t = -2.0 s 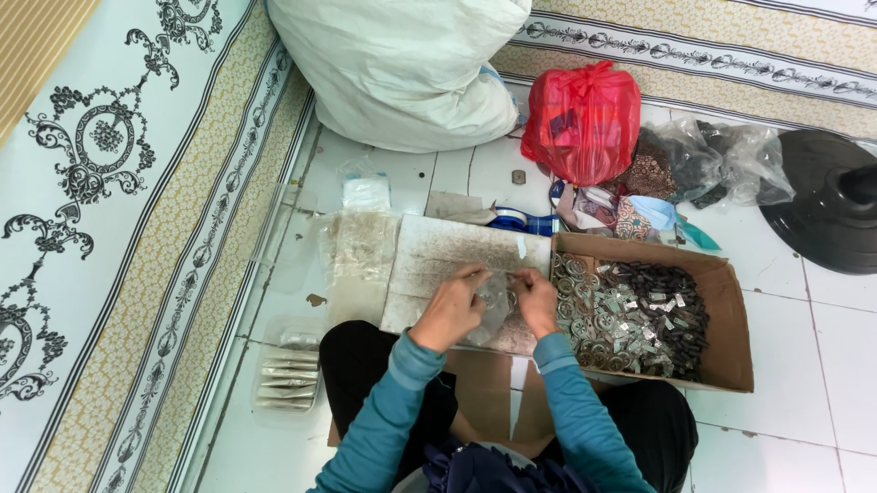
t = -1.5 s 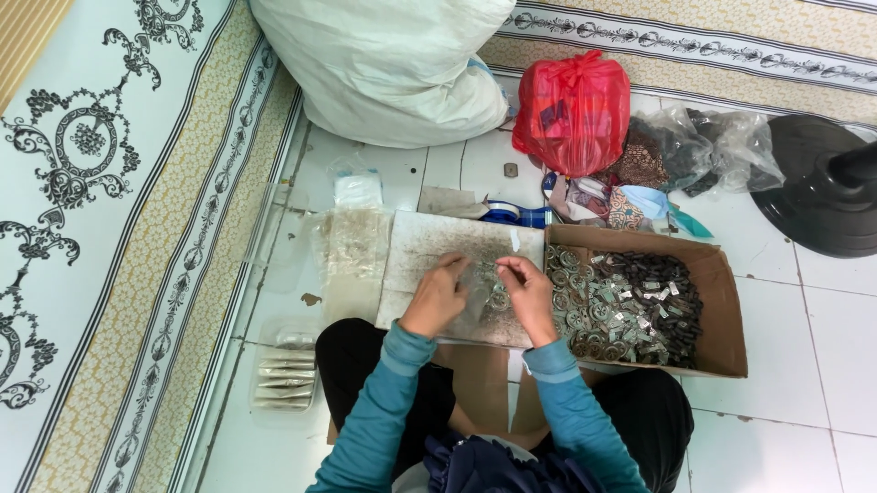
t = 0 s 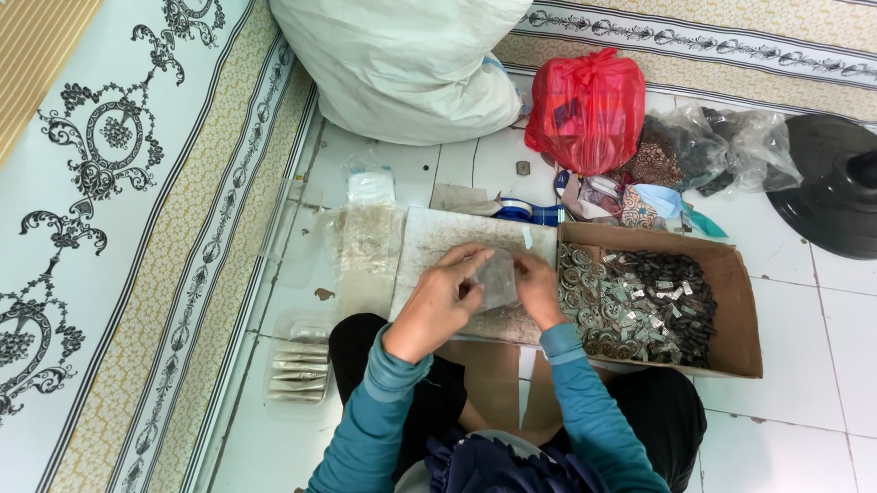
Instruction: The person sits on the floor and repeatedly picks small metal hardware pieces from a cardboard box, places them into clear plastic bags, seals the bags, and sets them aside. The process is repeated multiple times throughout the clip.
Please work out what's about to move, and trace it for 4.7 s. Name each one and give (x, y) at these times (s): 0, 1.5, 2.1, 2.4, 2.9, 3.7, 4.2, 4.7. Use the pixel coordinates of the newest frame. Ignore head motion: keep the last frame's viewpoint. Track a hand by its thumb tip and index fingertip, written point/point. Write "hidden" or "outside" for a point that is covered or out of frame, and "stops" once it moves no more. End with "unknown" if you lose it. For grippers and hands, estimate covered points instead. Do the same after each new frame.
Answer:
round metal ring piece: hidden hidden (510, 304) (513, 297) (533, 264) hidden hidden hidden
round metal ring piece: hidden hidden hidden hidden hidden (514, 288) (517, 287) (477, 268)
left hand: (479, 288)/(490, 253) (479, 280)/(484, 250) (478, 284)/(485, 250) (478, 288)/(483, 254) (476, 282)/(482, 247) (471, 273)/(475, 241) stops
right hand: (507, 263)/(505, 256) (497, 274)/(509, 235) (506, 303)/(515, 298) (508, 299)/(518, 286) (537, 266)/(545, 256) (506, 291)/(516, 279) (508, 286)/(518, 277) (492, 262)/(503, 237)

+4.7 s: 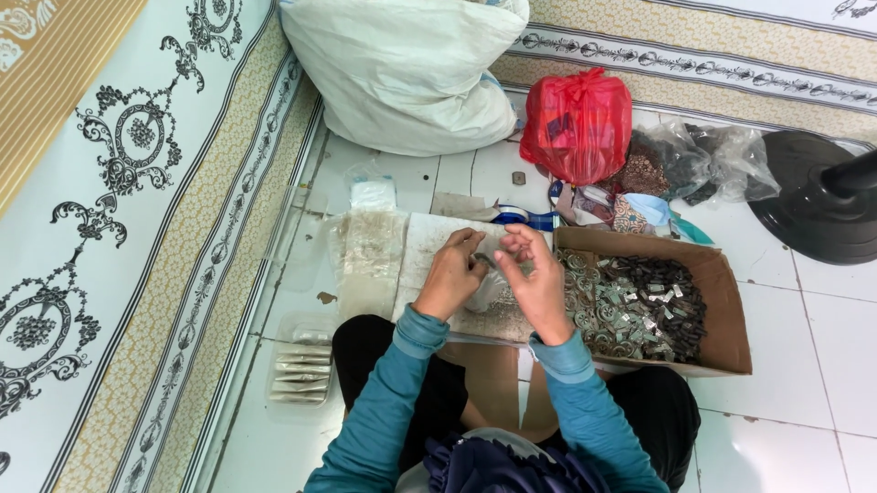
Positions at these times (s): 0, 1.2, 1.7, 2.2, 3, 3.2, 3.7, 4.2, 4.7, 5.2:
clear plastic bag: (485, 282) (485, 252) (512, 267) (514, 291) (517, 299) (514, 299) (516, 306) (535, 285) (523, 317) (505, 319)
round metal ring piece: (484, 260) hidden hidden hidden hidden hidden hidden (485, 311) (491, 294) (495, 279)
left hand: (480, 263)/(481, 234) (450, 276)/(437, 270) (468, 301)/(458, 291) (469, 296)/(462, 304) (463, 298)/(454, 297) (468, 300)/(449, 290) (458, 303)/(452, 301) (475, 299)/(475, 291) (481, 285)/(474, 277) (494, 259)/(509, 240)
right hand: (498, 255)/(508, 231) (485, 236)/(486, 248) (522, 260)/(526, 268) (527, 285)/(530, 293) (531, 295)/(532, 299) (538, 298)/(537, 303) (535, 309)/(536, 315) (557, 285)/(551, 285) (565, 326)/(582, 299) (513, 361)/(517, 349)

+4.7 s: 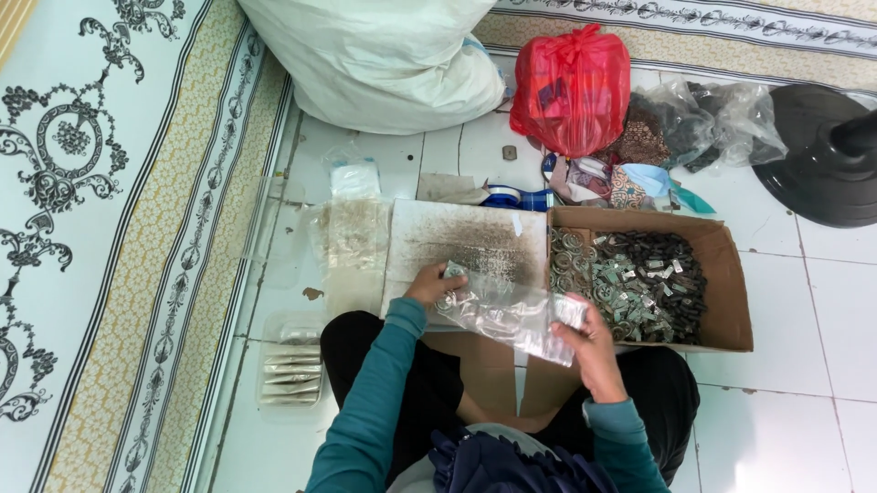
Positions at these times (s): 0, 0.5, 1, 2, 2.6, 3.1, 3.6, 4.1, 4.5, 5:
clear plastic bag: (513, 314) (494, 314) (487, 318) (479, 289) (474, 291) (471, 290) (473, 287) stops
round metal ring piece: (456, 285) (459, 275) (461, 268) (456, 269) (458, 274) stops
round metal ring piece: (476, 294) (481, 275) (486, 260) (481, 260) (480, 265) (481, 267) (483, 268) stops
left hand: (468, 280)/(460, 270) (481, 250)/(496, 229) (488, 318)/(503, 286) (479, 338)/(491, 327) (463, 298)/(461, 306) (477, 333)/(479, 305) (467, 328)/(474, 307) (455, 303)/(454, 301) (452, 296)/(451, 284) (472, 310)/(475, 302)
right hand: (556, 325)/(574, 294) (503, 359)/(508, 344) (518, 359)/(518, 342) (512, 335)/(506, 313) (499, 306)/(502, 286) (495, 305)/(490, 294) (486, 341)/(484, 310) (491, 304)/(493, 301) (489, 292)/(494, 290) (486, 295)/(493, 293)

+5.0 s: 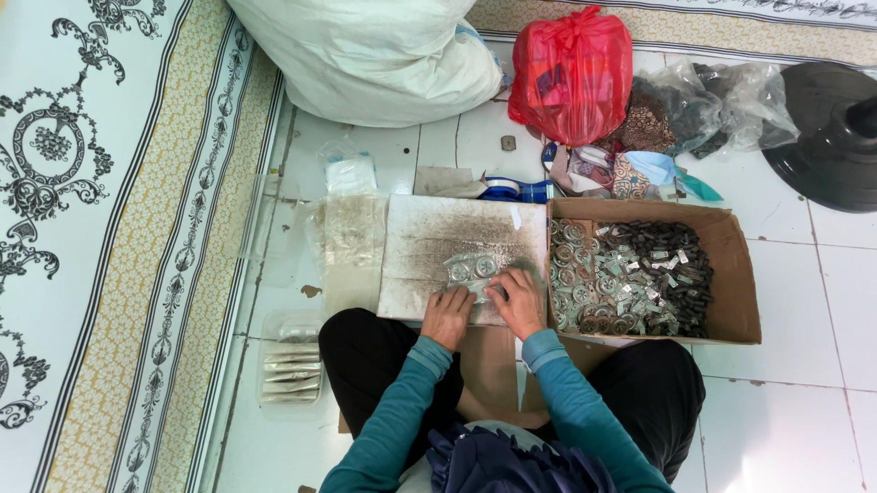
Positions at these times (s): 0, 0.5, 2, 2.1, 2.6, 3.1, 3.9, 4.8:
left hand: (471, 302)/(475, 295) (468, 303)/(469, 299) (451, 295)/(466, 285) (458, 300)/(472, 288) (485, 310)/(484, 282) stops
right hand: (485, 288)/(493, 285) (491, 300)/(490, 298) (487, 281)/(499, 286) (488, 282)/(499, 286) (491, 272)/(498, 275) (544, 178)/(535, 180) (546, 179)/(545, 159) (569, 177)/(563, 165)

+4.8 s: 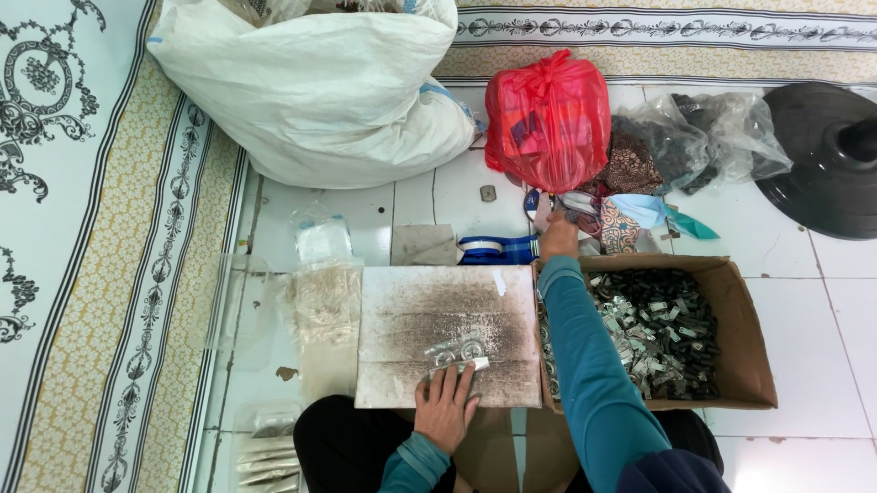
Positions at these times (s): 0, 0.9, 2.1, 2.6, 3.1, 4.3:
clear plastic bag: (458, 355) (448, 363) (445, 380) (293, 441) (253, 447) (262, 452)
left hand: (479, 398)/(468, 362) (481, 400)/(478, 369) (442, 374)/(441, 373) (298, 420)/(301, 417) (252, 434)/(250, 433) (428, 388)/(446, 375)
right hand: (557, 235)/(549, 221) (471, 370)/(439, 338) (461, 388)/(461, 369) (323, 442)/(322, 434) (284, 434)/(279, 433) (467, 257)/(457, 244)

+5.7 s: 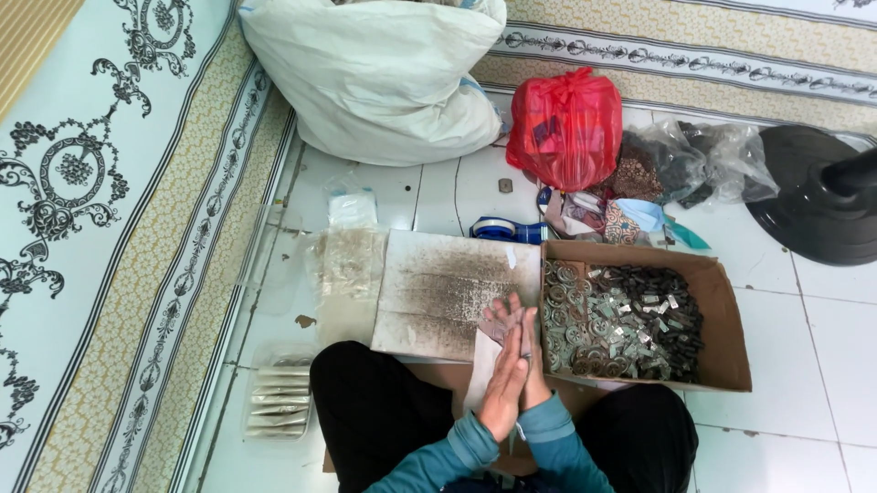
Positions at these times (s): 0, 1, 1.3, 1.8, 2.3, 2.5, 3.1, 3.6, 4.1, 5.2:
soiled wiping tissue: (491, 349) (457, 358) (463, 349) (471, 331) (479, 333) (456, 320) (459, 256) (449, 197) (428, 200) (441, 208)
left hand: (522, 362)/(516, 326) (489, 355)/(468, 327) (492, 353)/(494, 317) (479, 336)/(477, 317) (476, 320)/(493, 313) (468, 308)/(477, 301) (457, 258)/(456, 254) (452, 200)/(444, 199) (474, 219)/(465, 202) (574, 320)/(580, 312)
right hand: (501, 320)/(496, 294) (498, 302)/(458, 307) (492, 313)/(461, 304) (482, 324)/(478, 314) (489, 305)/(483, 285) (449, 309)/(457, 315) (496, 257)/(473, 266) (500, 274)/(469, 272) (548, 314)/(533, 306) (581, 320)/(584, 313)

